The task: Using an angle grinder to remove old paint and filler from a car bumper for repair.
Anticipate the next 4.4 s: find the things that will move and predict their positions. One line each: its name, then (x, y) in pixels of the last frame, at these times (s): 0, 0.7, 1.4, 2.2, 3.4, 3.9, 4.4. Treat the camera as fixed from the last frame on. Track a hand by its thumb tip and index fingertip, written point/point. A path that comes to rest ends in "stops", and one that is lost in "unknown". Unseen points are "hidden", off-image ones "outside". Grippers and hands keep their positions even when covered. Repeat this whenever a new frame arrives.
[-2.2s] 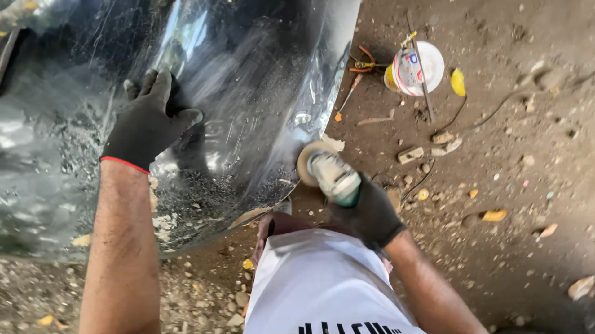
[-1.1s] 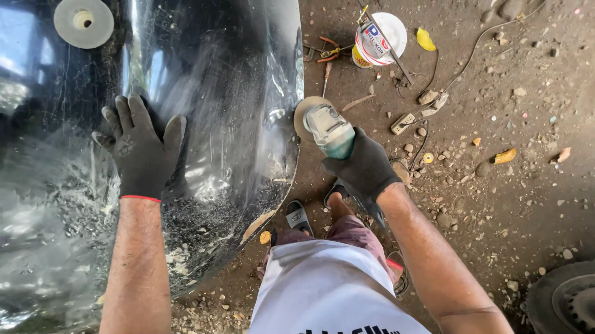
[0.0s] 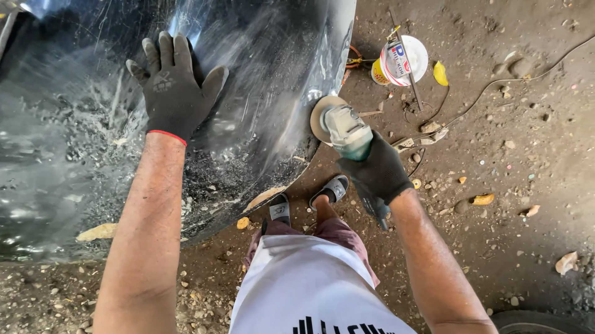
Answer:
teal and silver angle grinder: (350, 136) (338, 127) (347, 53) (328, 54) (334, 159) (350, 142) (353, 129)
left hand: (223, 69)/(176, 36) (222, 65)/(174, 31) (198, 62)/(172, 35) (194, 61)/(174, 35) (198, 52)/(184, 25) (200, 47)/(179, 19) (199, 46)/(178, 17)
right hand: (340, 163)/(354, 133) (330, 151)/(347, 117) (340, 90)/(358, 51) (328, 97)/(346, 56) (322, 185)/(341, 158) (337, 165)/(362, 143) (341, 154)/(365, 131)

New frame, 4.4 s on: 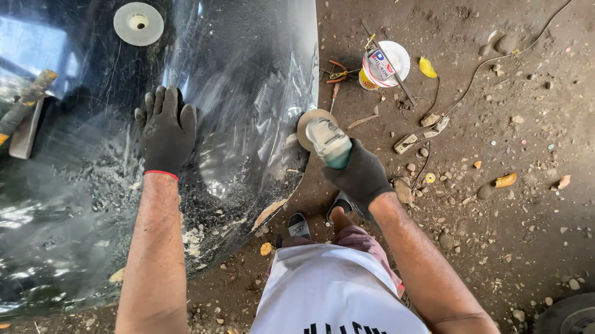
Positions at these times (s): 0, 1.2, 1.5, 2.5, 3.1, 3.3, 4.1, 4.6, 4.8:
teal and silver angle grinder: (332, 147) (333, 119) (334, 125) (325, 118) (326, 107) (327, 102) (324, 90) (323, 83) (329, 84)
left hand: (187, 107)/(169, 89) (185, 110)/(166, 91) (185, 110)/(165, 91) (184, 111)/(164, 92) (185, 112)/(165, 93) (185, 113)/(165, 95) (183, 115)/(162, 96) stops
right hand: (325, 170)/(343, 146) (323, 144)/(338, 123) (326, 150)/(341, 127) (316, 145)/(330, 119) (319, 129)/(336, 108) (317, 126)/(336, 108) (316, 115)/(327, 94) (313, 109)/(321, 88) (320, 106)/(328, 86)

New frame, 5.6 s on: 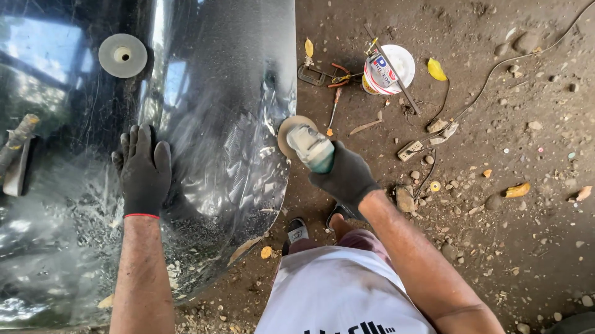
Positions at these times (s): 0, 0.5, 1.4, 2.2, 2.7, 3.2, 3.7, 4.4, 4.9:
teal and silver angle grinder: (316, 152) (327, 159) (314, 202) (315, 196) (321, 199) (321, 185) (321, 169) (309, 206) (293, 226)
right hand: (310, 174)/(324, 150) (321, 182)/(333, 162) (310, 231)/(319, 200) (311, 228)/(313, 194) (318, 226)/(329, 196) (317, 212)/(330, 184) (316, 196)/(334, 167) (305, 229)/(319, 201) (290, 252)/(305, 221)

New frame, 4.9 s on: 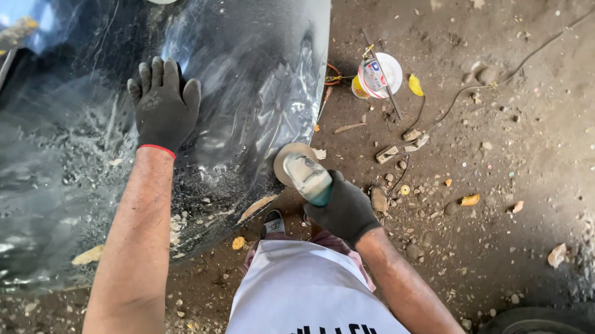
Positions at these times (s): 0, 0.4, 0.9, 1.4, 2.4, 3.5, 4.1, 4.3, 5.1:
teal and silver angle grinder: (312, 182) (320, 169) (316, 186) (327, 186) (315, 199) (354, 196) (320, 194) (325, 191) (334, 187)
left hand: (193, 81)/(167, 60) (199, 76)/(173, 54) (201, 75)/(173, 50) (208, 73)/(178, 46) (211, 76)/(182, 49) (213, 72)/(183, 44) (214, 74)/(183, 48) stops
right hand: (309, 206)/(324, 178) (317, 190)/(335, 167) (308, 209)/(326, 185) (316, 209)/(338, 189) (311, 215)/(331, 192) (336, 216)/(359, 201) (309, 220)/(323, 188) (313, 218)/(324, 187) (324, 214)/(333, 185)

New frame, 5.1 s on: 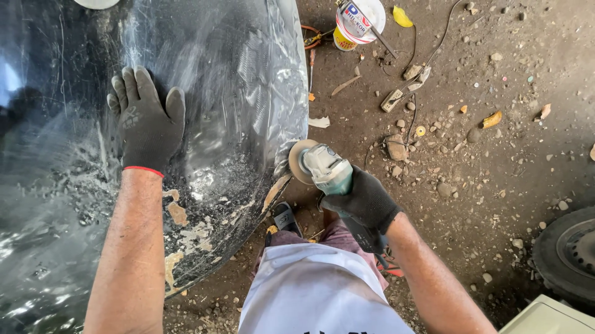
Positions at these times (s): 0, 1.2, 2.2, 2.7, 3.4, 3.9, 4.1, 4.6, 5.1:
teal and silver angle grinder: (330, 172) (340, 167) (325, 173) (317, 199) (296, 211) (299, 216) (295, 209) (294, 200) (293, 222)
left hand: (174, 90)/(133, 68) (174, 91)/(134, 68) (171, 89)/(132, 66) (166, 89)/(125, 67) (161, 86)/(120, 64) (165, 88)/(124, 66) stops
right hand: (326, 203)/(329, 170) (332, 191)/(351, 166) (320, 198)/(337, 174) (312, 222)/(329, 190) (291, 236)/(310, 211) (292, 241)/(311, 209) (289, 234)/(309, 210) (289, 226)/(310, 203) (287, 246)/(307, 222)

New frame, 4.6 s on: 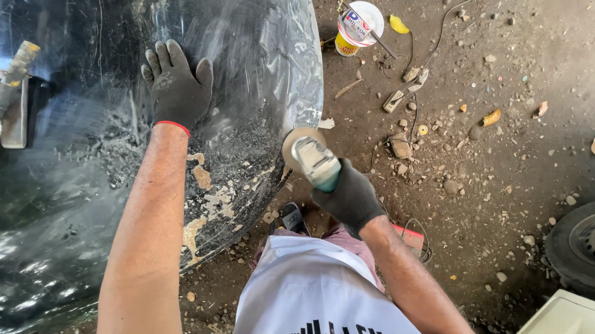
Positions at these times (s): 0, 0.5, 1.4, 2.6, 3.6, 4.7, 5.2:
teal and silver angle grinder: (320, 165) (319, 188) (323, 187) (302, 204) (308, 206) (318, 209) (315, 209)
left hand: (203, 60)/(166, 41) (204, 59)/(167, 40) (209, 52)/(172, 32) (212, 53)/(175, 33) (196, 161)/(169, 136) (208, 174)/(179, 139) (211, 180)/(183, 146)
right hand: (316, 189)/(335, 169) (314, 209)/(331, 188) (320, 211)/(331, 181) (301, 231)/(314, 204) (303, 232)/(318, 207) (314, 232)/(323, 205) (310, 232)/(321, 208)

